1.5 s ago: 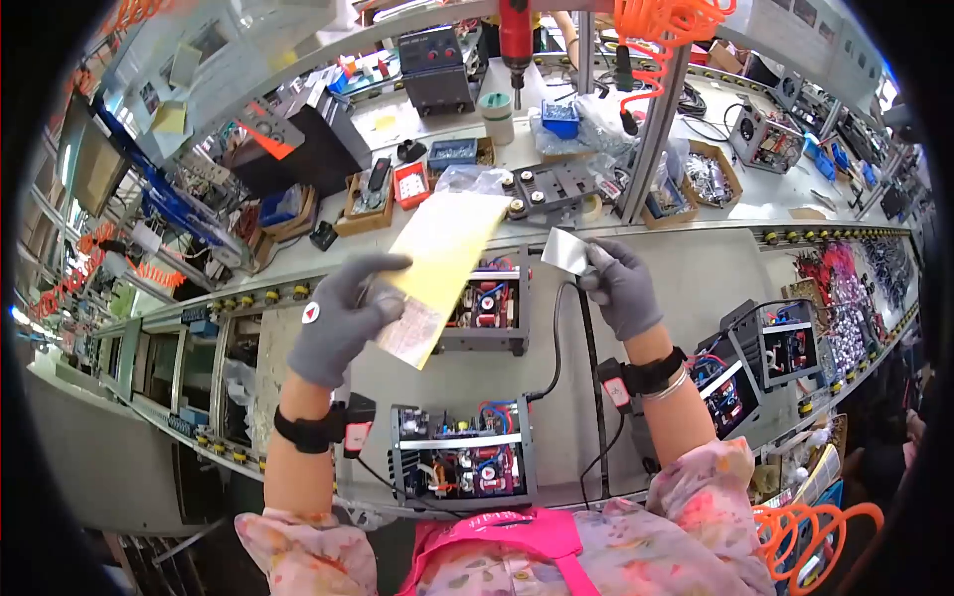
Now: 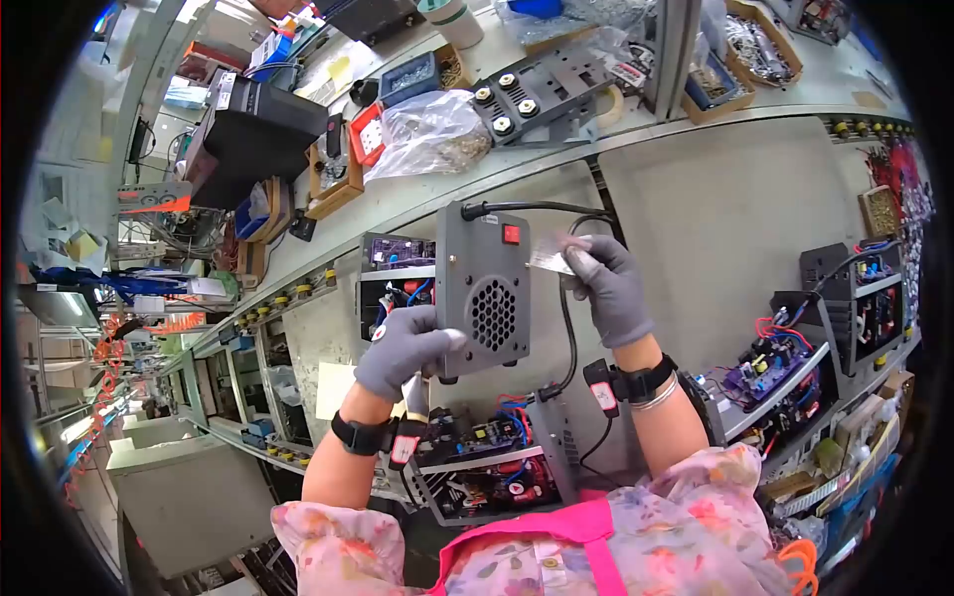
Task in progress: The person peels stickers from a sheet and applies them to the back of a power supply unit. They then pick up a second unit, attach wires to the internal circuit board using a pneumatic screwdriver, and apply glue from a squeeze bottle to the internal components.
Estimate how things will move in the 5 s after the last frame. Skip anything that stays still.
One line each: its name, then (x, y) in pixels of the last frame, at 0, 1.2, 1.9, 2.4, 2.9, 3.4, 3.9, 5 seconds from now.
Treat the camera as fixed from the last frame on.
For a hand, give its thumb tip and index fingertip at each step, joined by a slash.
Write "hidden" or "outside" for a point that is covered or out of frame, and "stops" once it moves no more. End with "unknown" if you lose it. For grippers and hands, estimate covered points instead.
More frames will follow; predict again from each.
yellow sticker backing sheet: (373, 393) (414, 399) (417, 397) (459, 382) (466, 506) outside outside outside
silver rectangular label: (552, 256) (478, 257) (475, 253) hidden hidden hidden hidden hidden
silver rectangular label: hidden hidden hidden hidden (476, 546) hidden hidden outside
silver rectangular label: hidden hidden hidden hidden (429, 521) hidden hidden outside
round white sticker with red triangle: (379, 334) hidden hidden hidden (360, 554) outside outside outside
left hand: (461, 339)/(462, 334) (462, 344)/(465, 337) (462, 339)/(461, 336) (497, 303)/(495, 306) (450, 528)/(421, 499) outside outside outside
right hand: (573, 252)/(569, 246) (494, 255)/(490, 254) (506, 255)/(523, 233) (523, 305)/(519, 278) (499, 534)/(526, 460) outside outside outside

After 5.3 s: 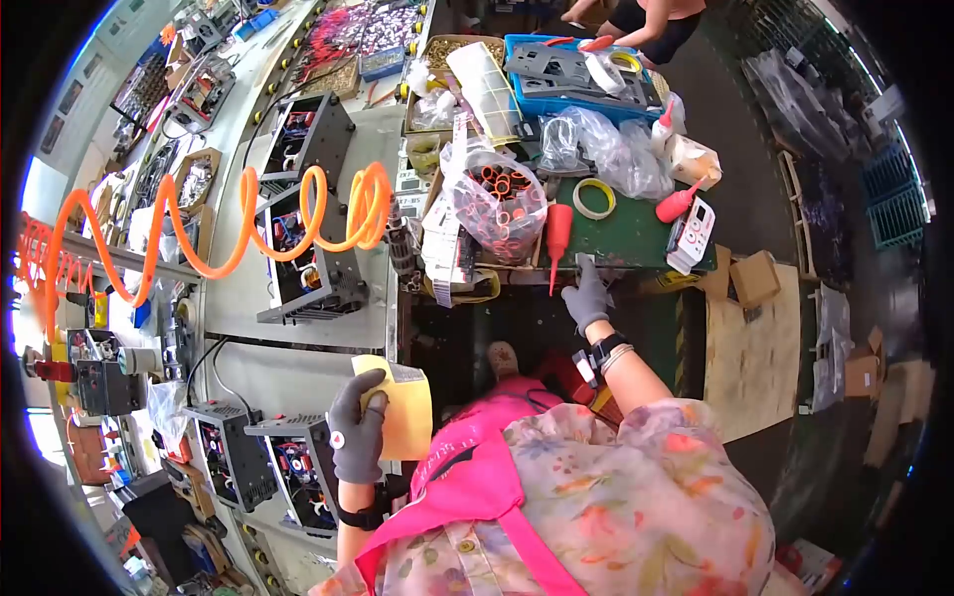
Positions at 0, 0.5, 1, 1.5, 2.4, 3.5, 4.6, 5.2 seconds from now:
yellow sticker backing sheet: (401, 408) (414, 373) (448, 385) (477, 367) (491, 354) (461, 348) outside outside
silver rectangular label: (407, 371) (425, 335) hidden hidden hidden (619, 262) hidden hidden
round white sticker with red triangle: hidden hidden (373, 380) (402, 363) (417, 348) hidden hidden hidden
round white sticker with red triangle: (337, 440) (349, 415) (388, 412) (416, 395) (427, 381) (393, 376) hidden hidden
left hand: (379, 400)/(377, 378) (412, 378)/(400, 349) (447, 372)/(443, 344) (471, 362)/(471, 335) (485, 352)/(487, 325) (444, 354)/(440, 326) outside outside
right hand: (570, 286)/(582, 253) (550, 297)/(545, 280) (474, 361)/(462, 344) (495, 351)/(489, 335) (508, 329)/(501, 321) (603, 292)/(613, 259) (354, 471)/(345, 477) (282, 470)/(261, 464)

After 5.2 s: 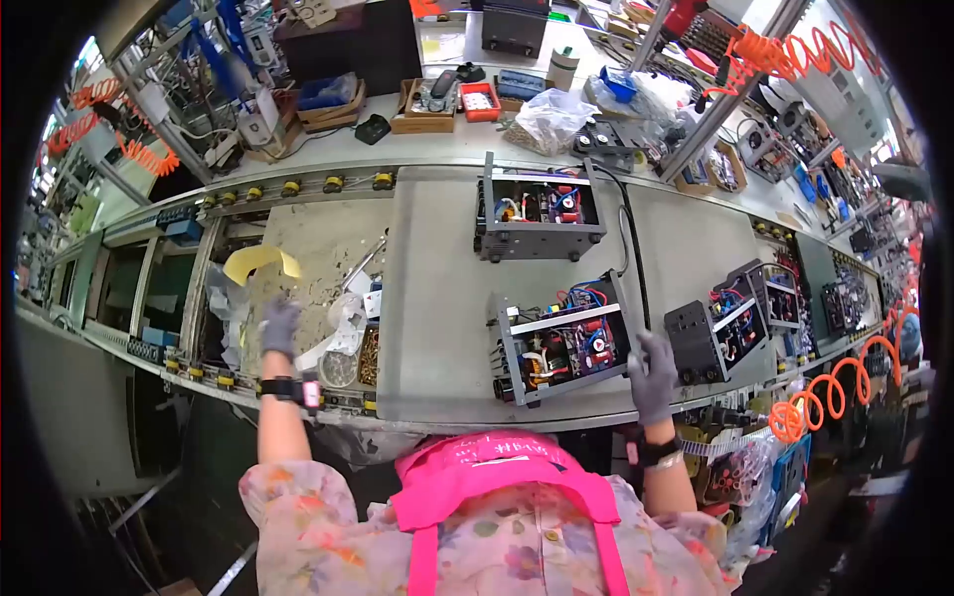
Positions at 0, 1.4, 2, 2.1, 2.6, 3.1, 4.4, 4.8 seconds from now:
gray open power supply unit: (563, 343) (571, 323) (590, 344) stops
round white sticker with red triangle: hidden hidden (505, 291) (548, 312) hidden hidden (605, 316) (605, 316)
round white sticker with red triangle: hidden hidden (527, 316) (565, 340) (584, 372) (448, 308) (448, 251) (439, 276)
left hand: (296, 305)/(285, 294) (560, 357)/(540, 325) (572, 307)/(572, 289) (595, 335)/(592, 318) (593, 359)/(594, 343) (501, 291)/(494, 269) (478, 220)/(482, 238) (484, 263)/(471, 258)
right hand: (635, 355)/(644, 332) (655, 339)/(674, 312) (681, 323)/(685, 305) (658, 322)/(659, 299) (605, 330)/(605, 318) (610, 313)/(612, 309) (574, 177)/(578, 169) (606, 234)/(599, 191)

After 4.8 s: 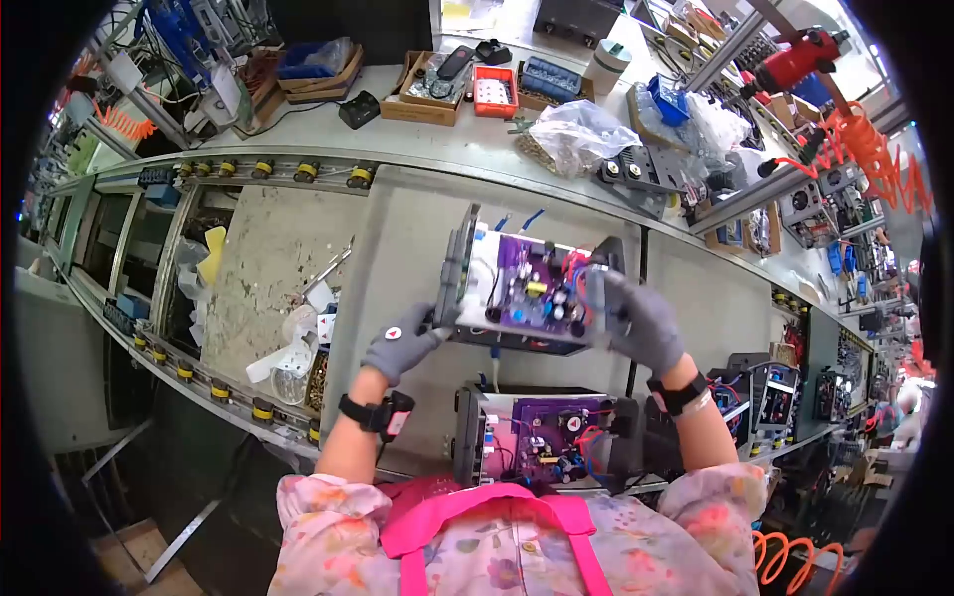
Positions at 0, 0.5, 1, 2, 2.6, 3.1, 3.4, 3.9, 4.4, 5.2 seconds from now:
gray open power supply unit: (531, 289) (525, 308) (525, 308) (525, 308) (525, 308) (525, 308) (525, 308) (525, 308) (529, 310) (518, 313)
gray open power supply unit: (546, 440) (546, 440) (546, 440) (546, 436) (526, 408) (519, 455) (495, 443) (472, 441) (483, 449) (484, 447)
round white sticker with red triangle: (392, 332) (471, 465) hidden hidden hidden hidden hidden hidden hidden hidden
left hand: (446, 329)/(435, 311) (481, 468)/(475, 448) (491, 487)/(483, 474) (449, 437)/(443, 427) (450, 372)/(467, 378) (473, 399)/(479, 401) (456, 405)/(460, 397) (393, 401)/(391, 376) (426, 448)/(403, 414) (419, 454)/(400, 421)
right hand: (603, 332)/(611, 276) (493, 515)/(483, 495) (487, 540)/(486, 532) (567, 260)/(583, 245) (609, 464)/(617, 460) (593, 528)/(601, 518) (547, 523)/(561, 507) (596, 443)/(595, 417) (585, 290)/(597, 287) (568, 378)/(573, 353)

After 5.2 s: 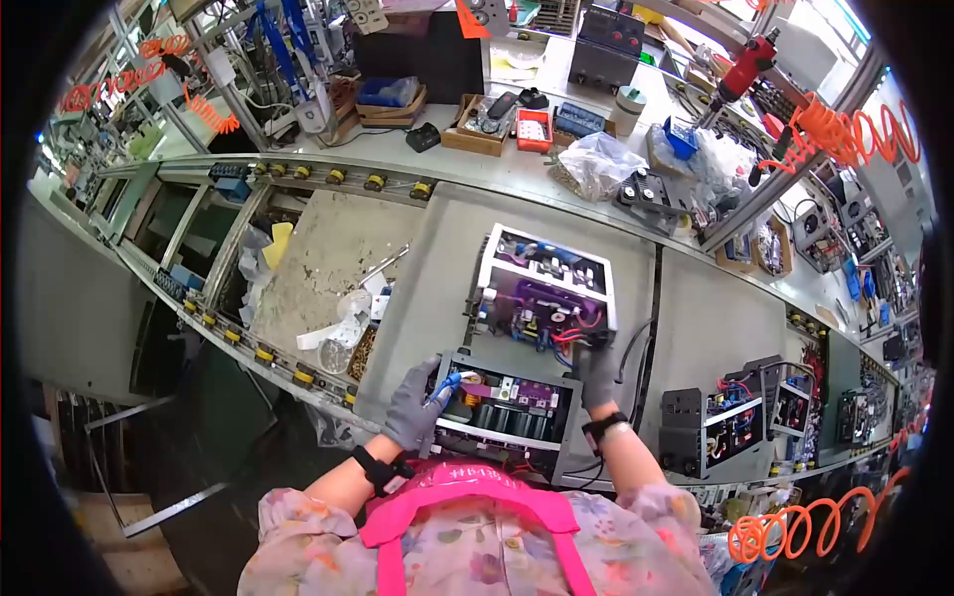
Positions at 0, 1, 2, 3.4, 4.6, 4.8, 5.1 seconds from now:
white sticker strip: (349, 328) (329, 327) (255, 308) hidden hidden hidden hidden
pneumatic screwdriver with orange coiled hose: hidden hidden hidden (700, 527) (735, 525) (738, 514) (727, 487)
left hand: (447, 393)/(435, 362) (336, 350)/(334, 344) (297, 323)/(288, 317) (366, 355)/(369, 352) (438, 378)/(439, 374) (432, 379)/(432, 373) (402, 373)/(406, 370)
right hand: (585, 356)/(589, 334) (615, 412)/(616, 400) (608, 477)/(606, 467) (708, 509)/(716, 519) (753, 520)/(759, 512) (760, 511)/(771, 494) (737, 483)/(756, 457)

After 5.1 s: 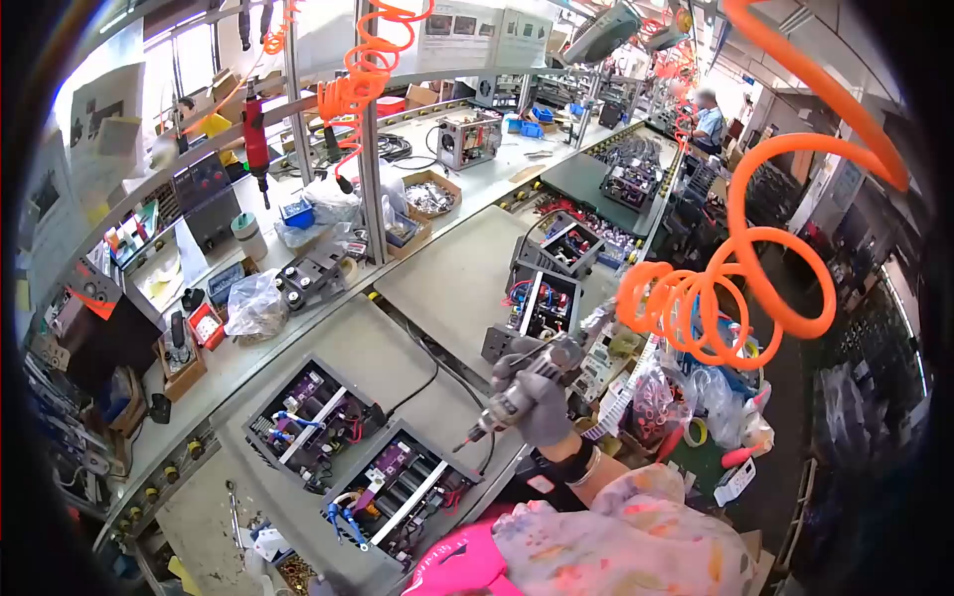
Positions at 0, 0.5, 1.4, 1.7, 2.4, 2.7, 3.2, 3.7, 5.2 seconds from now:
pneumatic screwdriver with orange coiled hose: (525, 387) (419, 435) (434, 454) (430, 458) (393, 455) (433, 436) (444, 419) (425, 425) (383, 421)
blue-sleeved wire with ring terminal: (352, 526) (352, 526) (352, 526) (352, 526) (352, 526) (352, 526) (380, 451) (385, 450) hidden
left hand: (315, 568)/(318, 564) (345, 534)/(349, 523) (326, 518)/(346, 520) (323, 510)/(344, 516) (253, 488)/(303, 493) (312, 539)/(301, 502) (368, 464)/(357, 467) (376, 462)/(366, 465) (377, 453)/(376, 451)
right hand: (524, 377)/(517, 346) (398, 446)/(383, 408) (403, 470)/(383, 414) (394, 480)/(379, 422) (412, 439)/(379, 401) (444, 421)/(427, 372) (435, 414)/(434, 367) (402, 426)/(401, 389) (363, 442)/(356, 416)

